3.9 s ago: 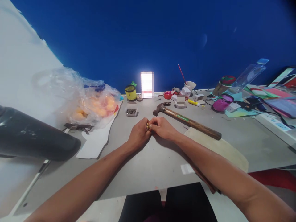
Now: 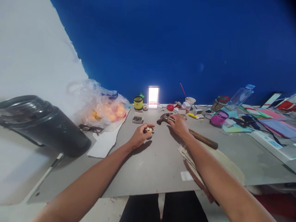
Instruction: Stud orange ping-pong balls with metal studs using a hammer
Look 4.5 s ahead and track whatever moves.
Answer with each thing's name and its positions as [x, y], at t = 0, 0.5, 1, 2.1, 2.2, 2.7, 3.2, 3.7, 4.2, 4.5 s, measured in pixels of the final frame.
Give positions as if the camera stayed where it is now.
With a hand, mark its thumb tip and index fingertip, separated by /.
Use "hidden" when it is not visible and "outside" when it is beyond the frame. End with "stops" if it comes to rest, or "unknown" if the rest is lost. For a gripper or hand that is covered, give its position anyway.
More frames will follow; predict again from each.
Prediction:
left hand: [152, 135]/[155, 128] [152, 137]/[152, 134] [153, 136]/[152, 134] [153, 136]/[152, 134] [153, 136]/[154, 133] [152, 127]/[150, 129] [152, 130]/[152, 133] [152, 131]/[155, 129] [155, 135]/[153, 127] [155, 133]/[151, 128]
right hand: [169, 120]/[169, 118] [139, 117]/[138, 117] [136, 117]/[134, 118] [137, 116]/[137, 115] [141, 117]/[139, 117] [153, 128]/[153, 129] [153, 131]/[152, 131] [154, 127]/[155, 126] [155, 128]/[156, 127] [154, 130]/[156, 129]

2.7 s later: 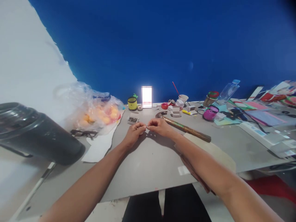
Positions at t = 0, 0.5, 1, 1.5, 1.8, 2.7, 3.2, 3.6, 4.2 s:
studded orange ping-pong ball: [141, 128] [140, 130] [145, 131] [145, 130] [144, 130] [146, 129] [147, 130] stops
left hand: [147, 127]/[145, 129] [147, 129]/[148, 132] [148, 130]/[150, 128] [151, 134]/[149, 126] [151, 132]/[147, 127] [151, 134]/[150, 127] [153, 133]/[152, 128] [153, 133]/[152, 130] [152, 133]/[151, 131]

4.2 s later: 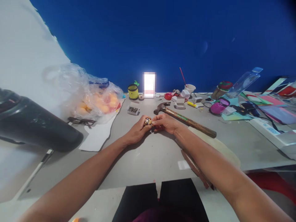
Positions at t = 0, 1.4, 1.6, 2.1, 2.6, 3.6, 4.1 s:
studded orange ping-pong ball: [148, 122] [148, 123] [148, 123] [148, 121] [146, 120] [138, 116] [139, 115]
wooden-handled claw hammer: [183, 119] [183, 119] [183, 119] [183, 119] [183, 119] [174, 113] [173, 110]
left hand: [153, 125]/[152, 123] [152, 125]/[151, 124] [152, 126]/[151, 124] [151, 124]/[149, 123] [150, 125]/[150, 118] [146, 119]/[143, 115] [146, 118]/[143, 115]
right hand: [151, 125]/[153, 123] [150, 126]/[152, 124] [149, 127]/[152, 125] [147, 124]/[151, 123] [158, 112]/[159, 113] [158, 110]/[158, 106] [159, 109]/[157, 107]

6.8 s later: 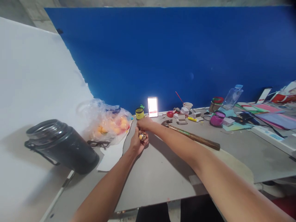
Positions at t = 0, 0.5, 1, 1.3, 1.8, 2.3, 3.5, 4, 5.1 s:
studded orange ping-pong ball: [142, 137] [142, 137] [143, 138] [143, 138] [142, 137] [144, 137] [150, 139] [150, 135] [151, 136]
left hand: [138, 124]/[143, 134] [138, 125]/[144, 134] [139, 125]/[144, 134] [139, 125]/[143, 134] [139, 125]/[144, 134] [146, 129]/[145, 133] [155, 136]/[153, 142] [154, 136]/[152, 132] [157, 140]/[152, 134]
right hand: [142, 129]/[141, 128] [142, 128]/[141, 129] [141, 129]/[141, 129] [141, 130]/[140, 130] [142, 129]/[140, 129] [141, 126]/[140, 126] [154, 138]/[151, 138] [156, 134]/[157, 133] [157, 137]/[156, 137]

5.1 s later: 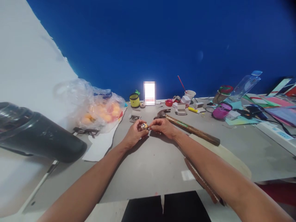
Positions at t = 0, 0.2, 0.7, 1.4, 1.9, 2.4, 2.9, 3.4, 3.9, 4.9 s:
wooden-handled claw hammer: [185, 126] [185, 126] [185, 126] [185, 126] [185, 126] [185, 126] [185, 126] [185, 127] [176, 120] [183, 124]
left hand: [150, 131]/[146, 124] [151, 133]/[148, 125] [152, 134]/[149, 127] [152, 133]/[151, 129] [150, 131]/[149, 127] [147, 130]/[146, 124] [149, 129]/[147, 123] [148, 129]/[146, 122] [146, 128]/[144, 123] [146, 130]/[143, 121]
right hand: [150, 128]/[150, 128] [149, 129]/[149, 128] [149, 129]/[150, 129] [149, 131]/[151, 130] [148, 130]/[150, 130] [147, 128]/[148, 130] [156, 117]/[157, 119] [166, 119]/[170, 117] [157, 118]/[155, 114] [164, 116]/[163, 112]

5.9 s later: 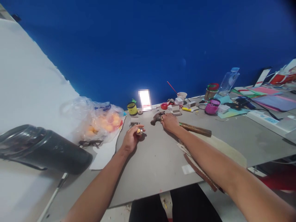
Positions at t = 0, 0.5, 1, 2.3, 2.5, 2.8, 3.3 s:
left hand: [139, 127]/[143, 126] [144, 129]/[142, 136] [133, 121]/[134, 124] [133, 122]/[134, 122] [133, 119]/[132, 118] [144, 124]/[140, 122] [146, 123]/[145, 125]
right hand: [161, 121]/[163, 118] [162, 122]/[163, 119] [161, 122]/[162, 118] [161, 122]/[161, 118] [161, 122]/[162, 117] [149, 122]/[147, 118] [148, 126]/[148, 126]

